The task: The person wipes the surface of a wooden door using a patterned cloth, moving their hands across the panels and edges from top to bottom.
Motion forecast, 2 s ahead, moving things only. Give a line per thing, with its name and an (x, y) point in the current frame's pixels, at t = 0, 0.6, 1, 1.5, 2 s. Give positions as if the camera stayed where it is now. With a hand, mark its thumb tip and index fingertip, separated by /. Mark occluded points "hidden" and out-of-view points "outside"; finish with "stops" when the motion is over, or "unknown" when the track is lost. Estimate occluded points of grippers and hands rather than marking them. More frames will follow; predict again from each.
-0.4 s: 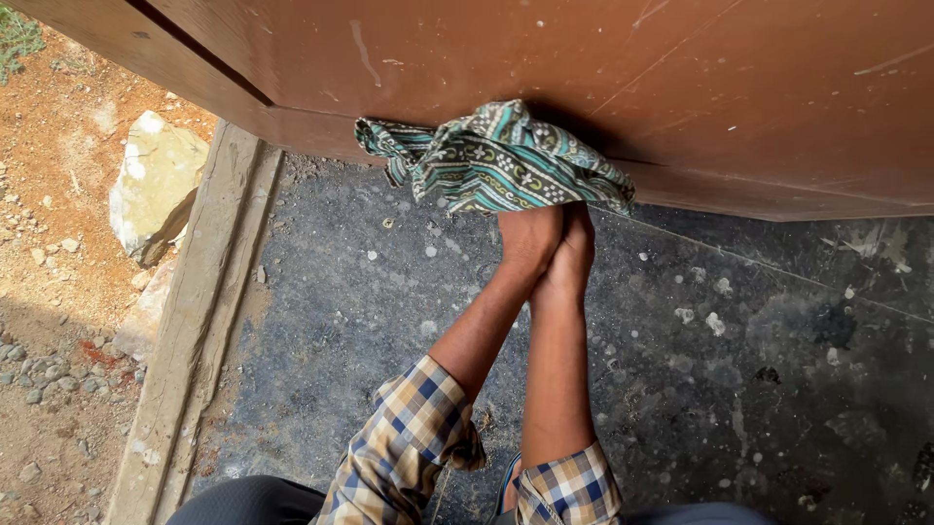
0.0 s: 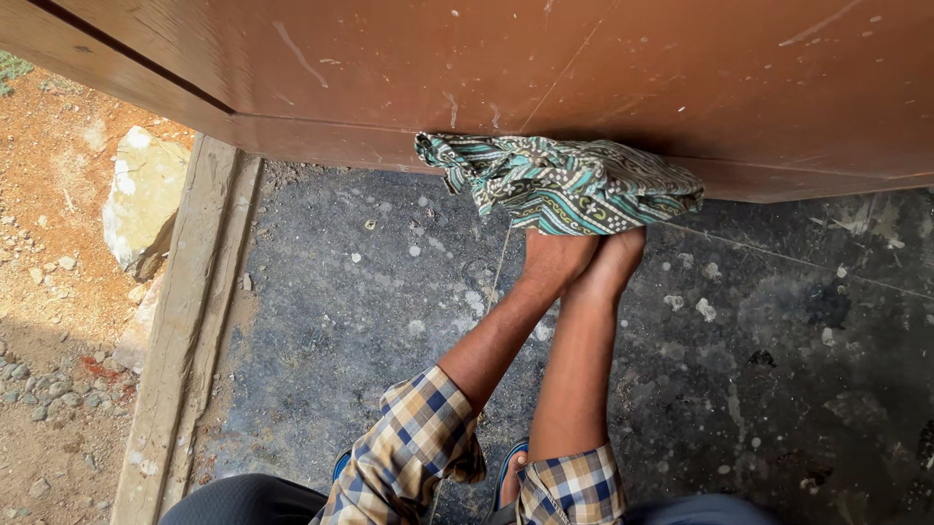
teal patterned cloth: (566, 184) (613, 199) (632, 190) (645, 169) (644, 153)
left hand: (601, 211)/(593, 208) (525, 174)/(568, 157) (608, 165)/(597, 157) (640, 129)/(607, 128) (642, 127)/(600, 128)
right hand: (635, 198)/(614, 174) (704, 170)/(691, 155) (698, 183)/(681, 165) (709, 148)/(724, 135) (683, 126)/(707, 117)

